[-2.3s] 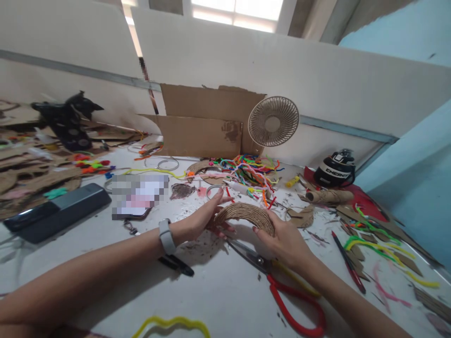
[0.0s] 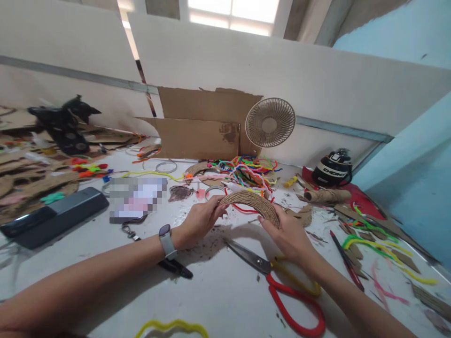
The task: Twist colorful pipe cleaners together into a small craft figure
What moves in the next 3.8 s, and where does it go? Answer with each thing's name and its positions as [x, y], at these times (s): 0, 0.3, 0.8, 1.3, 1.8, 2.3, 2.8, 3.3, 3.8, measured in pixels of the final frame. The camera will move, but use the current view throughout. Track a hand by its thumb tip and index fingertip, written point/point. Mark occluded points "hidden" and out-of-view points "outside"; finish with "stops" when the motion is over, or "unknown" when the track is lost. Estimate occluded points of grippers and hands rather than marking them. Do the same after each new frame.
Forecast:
twine-covered cardboard crescent: [247, 198] [248, 198] [245, 211] [237, 201] [237, 197] [237, 195] [242, 207] [242, 205] [244, 216]
left hand: [226, 207]/[228, 199] [224, 207]/[226, 191] [214, 186]/[225, 192] [228, 198]/[229, 204] [226, 196]/[225, 204] [224, 196]/[223, 202] [232, 206]/[231, 214] [231, 204]/[229, 212] [236, 213]/[233, 220]
right hand: [263, 216]/[265, 206] [264, 215]/[267, 204] [261, 225]/[260, 205] [260, 226]/[272, 187] [264, 216]/[267, 214] [259, 220]/[266, 198] [257, 222]/[260, 203] [253, 226]/[265, 191] [253, 227]/[254, 209]

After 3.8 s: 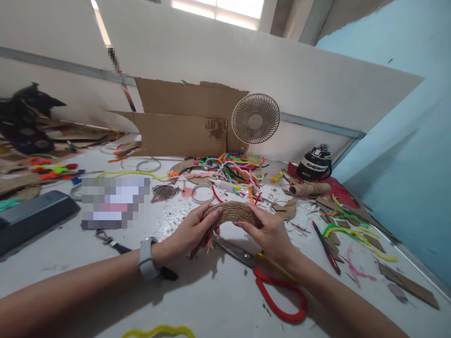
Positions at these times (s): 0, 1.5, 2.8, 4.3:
twine-covered cardboard crescent: [230, 212] [229, 219] [230, 212] [229, 224]
left hand: [222, 210]/[220, 217] [218, 209]/[225, 196] [226, 236]/[223, 193] [227, 239]/[228, 206]
right hand: [239, 223]/[241, 205] [242, 230]/[238, 204] [243, 224]/[244, 202] [239, 233]/[234, 209]

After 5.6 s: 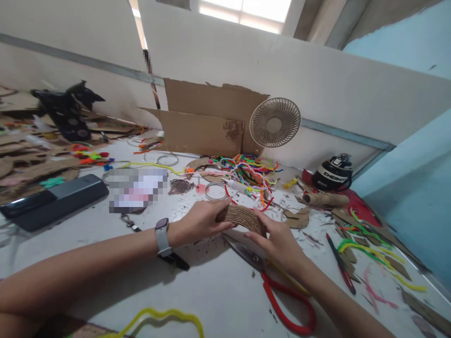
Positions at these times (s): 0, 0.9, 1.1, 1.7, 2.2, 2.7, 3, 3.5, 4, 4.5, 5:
twine-covered cardboard crescent: [240, 215] [247, 193] [249, 191] [252, 188] [254, 189] [254, 190] [252, 192] [247, 199] [240, 199] [240, 196] [235, 187]
left hand: [233, 224]/[234, 206] [233, 216]/[226, 179] [228, 204]/[228, 195] [225, 202]/[221, 206] [229, 204]/[227, 207] [229, 196]/[226, 209] [217, 183]/[224, 207] [220, 187]/[225, 194] [228, 199]/[231, 200] [224, 193]/[227, 191] [218, 188]/[221, 188]
right hand: [247, 234]/[251, 205] [263, 212]/[267, 196] [266, 210]/[270, 194] [270, 207]/[273, 193] [272, 207]/[274, 193] [270, 208]/[272, 195] [266, 210]/[267, 197] [261, 213]/[264, 196] [264, 209]/[261, 201] [266, 211]/[261, 206] [279, 281]/[266, 255]

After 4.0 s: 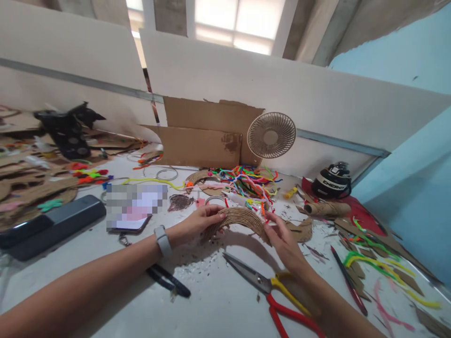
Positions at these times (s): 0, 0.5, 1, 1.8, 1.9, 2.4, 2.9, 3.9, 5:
twine-covered cardboard crescent: [240, 216] [240, 213] [236, 204] [235, 248] stops
red and yellow handled scissors: [265, 285] [265, 285] [267, 287] [284, 237] [285, 236] [283, 237] [283, 236] [283, 232] [283, 232]
light pink pipe cleaner: hidden hidden hidden hidden hidden hidden hidden [255, 186] [198, 203]
left hand: [228, 217]/[231, 216] [223, 209]/[227, 207] [217, 204]/[220, 203] [232, 232]/[228, 238] [231, 231]/[226, 238] [232, 236]/[229, 234] [229, 243]/[231, 240] [226, 222]/[225, 231] [229, 218]/[232, 227]
right hand: [265, 224]/[261, 215] [267, 225]/[262, 220] [285, 306]/[270, 275] [297, 238]/[289, 237] [296, 238]/[288, 237] [293, 238]/[288, 237] [292, 239]/[287, 239] [265, 199]/[263, 197] [236, 224]/[234, 232]

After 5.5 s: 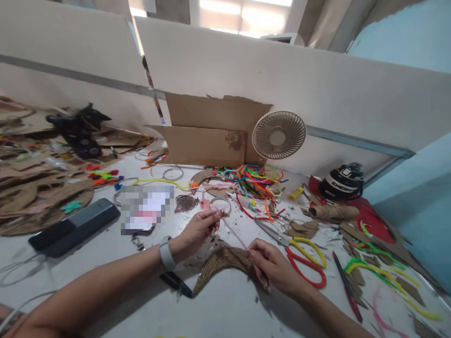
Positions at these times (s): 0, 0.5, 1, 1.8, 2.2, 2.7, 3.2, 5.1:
twine-covered cardboard crescent: [230, 257] [230, 257] [230, 257] [230, 257] [230, 257] [246, 255] stops
light pink pipe cleaner: [223, 220] [226, 221] [237, 230] [244, 221] [245, 218] [249, 220] [251, 213] [252, 198]
black and white helmet-shaped object: [342, 182] [342, 182] [342, 182] [342, 182] [342, 182] [342, 182] [342, 182] [351, 192]
left hand: [223, 213]/[226, 216] [218, 206]/[222, 209] [212, 200]/[215, 201] [208, 199]/[211, 198] [207, 195]/[209, 197] [229, 267]/[234, 251] [226, 193]/[232, 201] [240, 199]/[241, 203]
right hand: [247, 251]/[251, 260] [260, 264]/[263, 276] [268, 261]/[270, 272] [287, 240]/[286, 247] [290, 232]/[289, 236] [288, 234]/[285, 237] [287, 235]/[283, 238] [351, 180]/[376, 162]

